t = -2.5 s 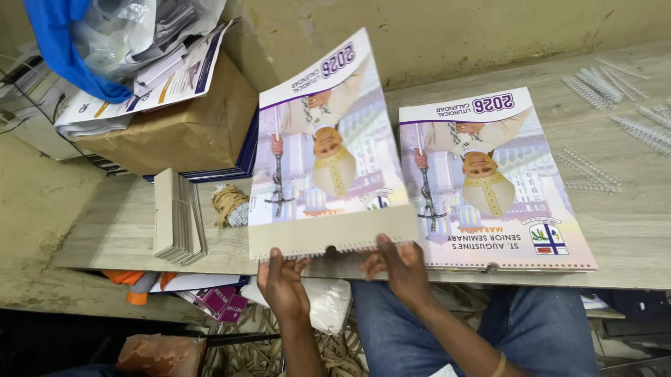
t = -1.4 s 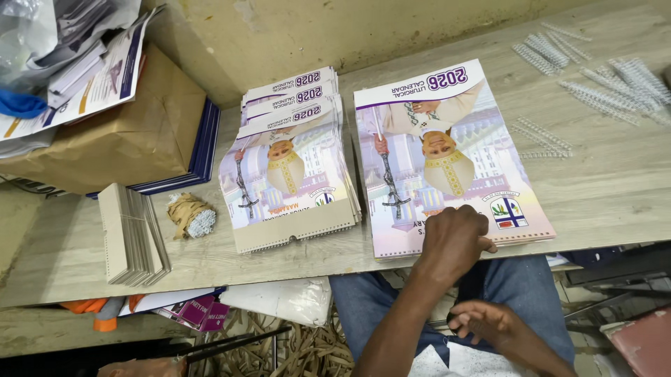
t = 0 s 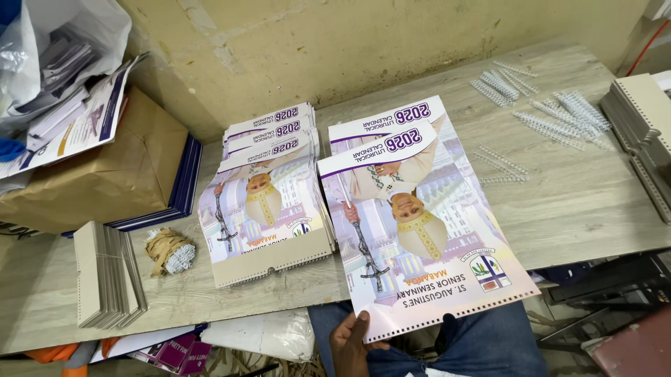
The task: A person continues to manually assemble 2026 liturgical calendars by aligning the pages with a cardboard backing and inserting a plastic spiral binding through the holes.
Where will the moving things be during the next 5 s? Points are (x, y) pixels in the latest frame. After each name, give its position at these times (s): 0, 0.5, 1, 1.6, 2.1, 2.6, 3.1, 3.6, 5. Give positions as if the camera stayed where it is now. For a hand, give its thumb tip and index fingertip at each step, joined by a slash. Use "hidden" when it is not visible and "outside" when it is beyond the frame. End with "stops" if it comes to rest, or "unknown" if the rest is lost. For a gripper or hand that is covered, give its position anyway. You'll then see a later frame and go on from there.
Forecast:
2026 liturgical calendar: (417, 223) (417, 223) (419, 219) (418, 212) (415, 207) (419, 204) stops
punched cardboard strip: hidden hidden (597, 91) (451, 278) (440, 288) (457, 282) (458, 283) (464, 279) (461, 272)
white spiral binding: hidden hidden hidden hidden hidden (494, 154) (449, 205) (409, 316) (418, 305)
left hand: (367, 317)/(373, 313) (365, 316)/(373, 310) (369, 311)/(375, 304) (374, 306)/(382, 297) (373, 316)/(384, 314) (375, 314)/(384, 314) (377, 315)/(385, 314) (381, 311)/(390, 312) (392, 314)/(386, 300)

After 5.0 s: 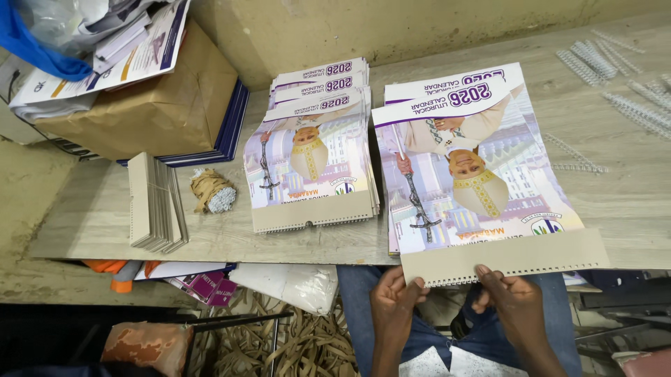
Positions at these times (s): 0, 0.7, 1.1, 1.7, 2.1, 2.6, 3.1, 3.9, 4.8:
2026 liturgical calendar: (474, 178) (471, 181) (469, 183) (470, 181) (469, 181) (468, 181) (466, 184) (467, 185) (315, 119)
punched cardboard strip: (503, 258) (496, 265) (492, 266) (484, 265) (479, 265) (483, 264) (478, 268) (478, 267) (317, 205)
white spiral binding: (449, 282) (442, 290) (440, 290) (433, 287) (430, 286) (431, 284) (430, 287) (429, 287) (267, 224)
white spiral binding: (577, 168) (600, 130) (614, 107) (518, 279) (521, 279) (543, 278) (530, 285) (525, 283) (358, 221)
left hand: (421, 285)/(415, 272) (435, 284)/(410, 297) (429, 283)/(416, 294) (486, 277)/(514, 298) (495, 279)/(503, 289) (495, 277)/(498, 284) (500, 285)/(502, 303) (511, 288)/(509, 297) (265, 224)/(266, 224)
right hand: (479, 275)/(481, 301) (549, 168)/(550, 164) (607, 119)/(615, 109) (533, 300)/(510, 286) (536, 311)/(499, 289) (522, 281)/(526, 297) (565, 282)/(562, 287) (549, 271)/(556, 303) (365, 222)/(352, 222)

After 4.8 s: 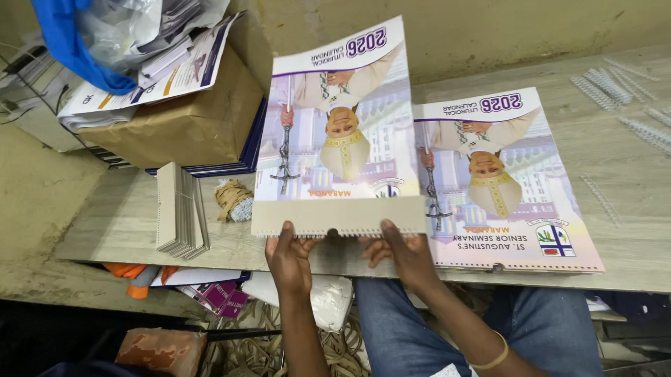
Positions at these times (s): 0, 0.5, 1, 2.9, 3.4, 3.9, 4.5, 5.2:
2026 liturgical calendar: (339, 136) (330, 175) stops
2026 liturgical calendar: (495, 178) (495, 178) (491, 182) (499, 217) (501, 207) stops
punched cardboard strip: hidden hidden hidden outside (516, 295) (516, 295) (528, 290) (532, 286)
white spiral binding: (377, 234) (361, 228) stops
white spiral binding: (602, 199) (602, 199) (602, 199) (602, 199) (602, 199) (602, 199) (596, 162) (464, 310)
left hand: (289, 233)/(289, 234) (314, 232)/(329, 259) (526, 276)/(519, 263) (428, 298)/(434, 294) (421, 302)/(428, 313) (426, 305)/(430, 303) (428, 304)/(434, 305) (449, 311)/(445, 304)

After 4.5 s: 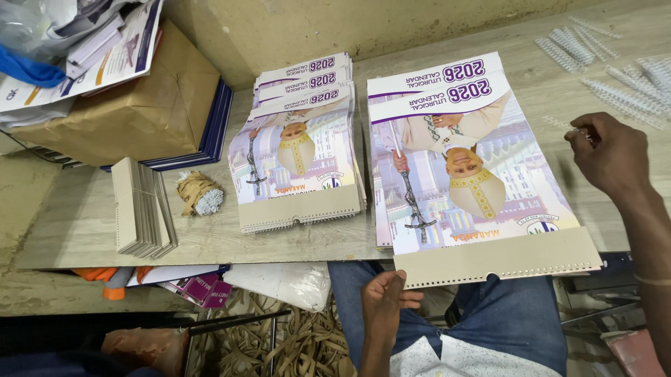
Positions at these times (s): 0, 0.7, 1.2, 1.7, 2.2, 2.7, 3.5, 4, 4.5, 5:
2026 liturgical calendar: (472, 178) (470, 174) (473, 172) (476, 173) (469, 169) (464, 170) (462, 175) stops
punched cardboard strip: (497, 258) (499, 254) (495, 251) (503, 252) (503, 243) (487, 246) (479, 252) stops
white spiral binding: (561, 125) (436, 282) (446, 276) (453, 273) (453, 272) (437, 272) (429, 276) (426, 274) stops
white spiral binding: hidden hidden hidden hidden hidden hidden hidden (593, 132) (600, 240) (528, 268)
left hand: (402, 280)/(409, 280) (422, 286)/(419, 279) (421, 279)/(425, 281) (425, 281)/(427, 268) (431, 276)/(429, 276) (426, 271)/(438, 292) (416, 273)/(433, 291) (411, 274)/(426, 291) (466, 273)/(476, 284) (474, 263)/(481, 265)
right hand: (578, 140)/(578, 131) (448, 299)/(431, 289) (449, 278)/(434, 294) (484, 264)/(482, 281) (489, 260)/(476, 285) (598, 138)/(634, 116) (587, 125)/(586, 131) (591, 145)/(609, 153) (577, 256)/(549, 263) (495, 280)/(499, 299)

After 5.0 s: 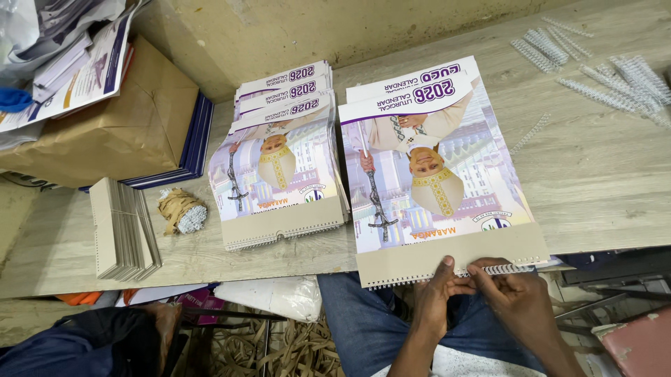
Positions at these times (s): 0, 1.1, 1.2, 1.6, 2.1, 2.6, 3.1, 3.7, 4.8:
2026 liturgical calendar: (433, 178) (430, 177) (432, 177) (436, 184) (307, 132) (270, 172) stops
2026 liturgical calendar: (409, 80) (409, 80) (409, 80) (409, 80) (409, 80) (409, 80) (409, 80) (432, 156) (447, 187)
punched cardboard strip: (452, 256) (446, 259) (448, 259) (459, 266) (314, 234) (271, 220) stops
white spiral binding: (402, 282) (398, 280) (400, 282) (401, 290) (258, 260) (240, 241) stops
white spiral binding: (505, 267) (491, 272) (490, 269) (505, 284) (368, 252) (300, 227) stops
left hand: (453, 265)/(461, 266) (462, 272)/(466, 280) (464, 273)/(463, 278) (432, 290)/(425, 294) (249, 257)/(233, 260) (234, 237)/(246, 247) (480, 262)/(464, 237) (475, 248)/(455, 246) (379, 283)/(385, 285)
right hand: (475, 281)/(480, 300) (518, 263)/(513, 271) (515, 258)/(515, 270) (513, 269)/(512, 293) (372, 243)/(353, 280) (299, 221)/(295, 244) (381, 369)/(368, 374) (449, 314)/(430, 305) unknown

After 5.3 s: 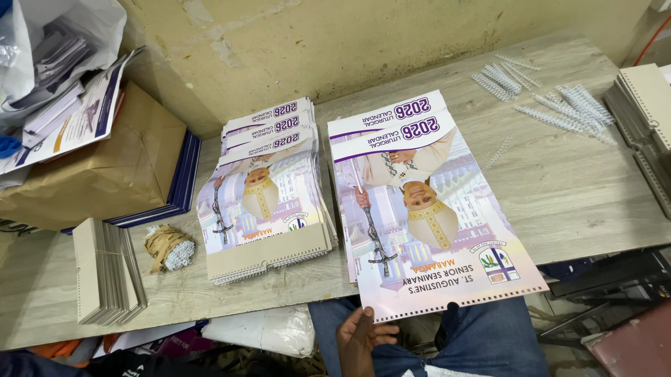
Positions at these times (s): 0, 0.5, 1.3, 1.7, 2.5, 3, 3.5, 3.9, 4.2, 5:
2026 liturgical calendar: (426, 213) (427, 210) (410, 215) (410, 210) (389, 224) (399, 214) (397, 215) (401, 212) (405, 208) (404, 215)
punched cardboard strip: hidden (511, 205) (465, 286) (466, 285) (467, 282) (467, 277) (457, 274) (454, 270) (445, 279) (444, 285)
white spiral binding: (497, 154) (497, 154) (497, 154) (511, 148) (399, 317) (415, 308) (413, 307) (409, 305) (399, 307) (398, 316)
left hand: (371, 314)/(376, 314) (378, 308)/(386, 304) (372, 313)/(381, 310) (374, 312)/(385, 312) (385, 314)/(392, 314) (392, 315)/(390, 311) (385, 314)/(385, 319) (386, 308)/(388, 310) (408, 304)/(428, 322) (407, 310)/(426, 327)

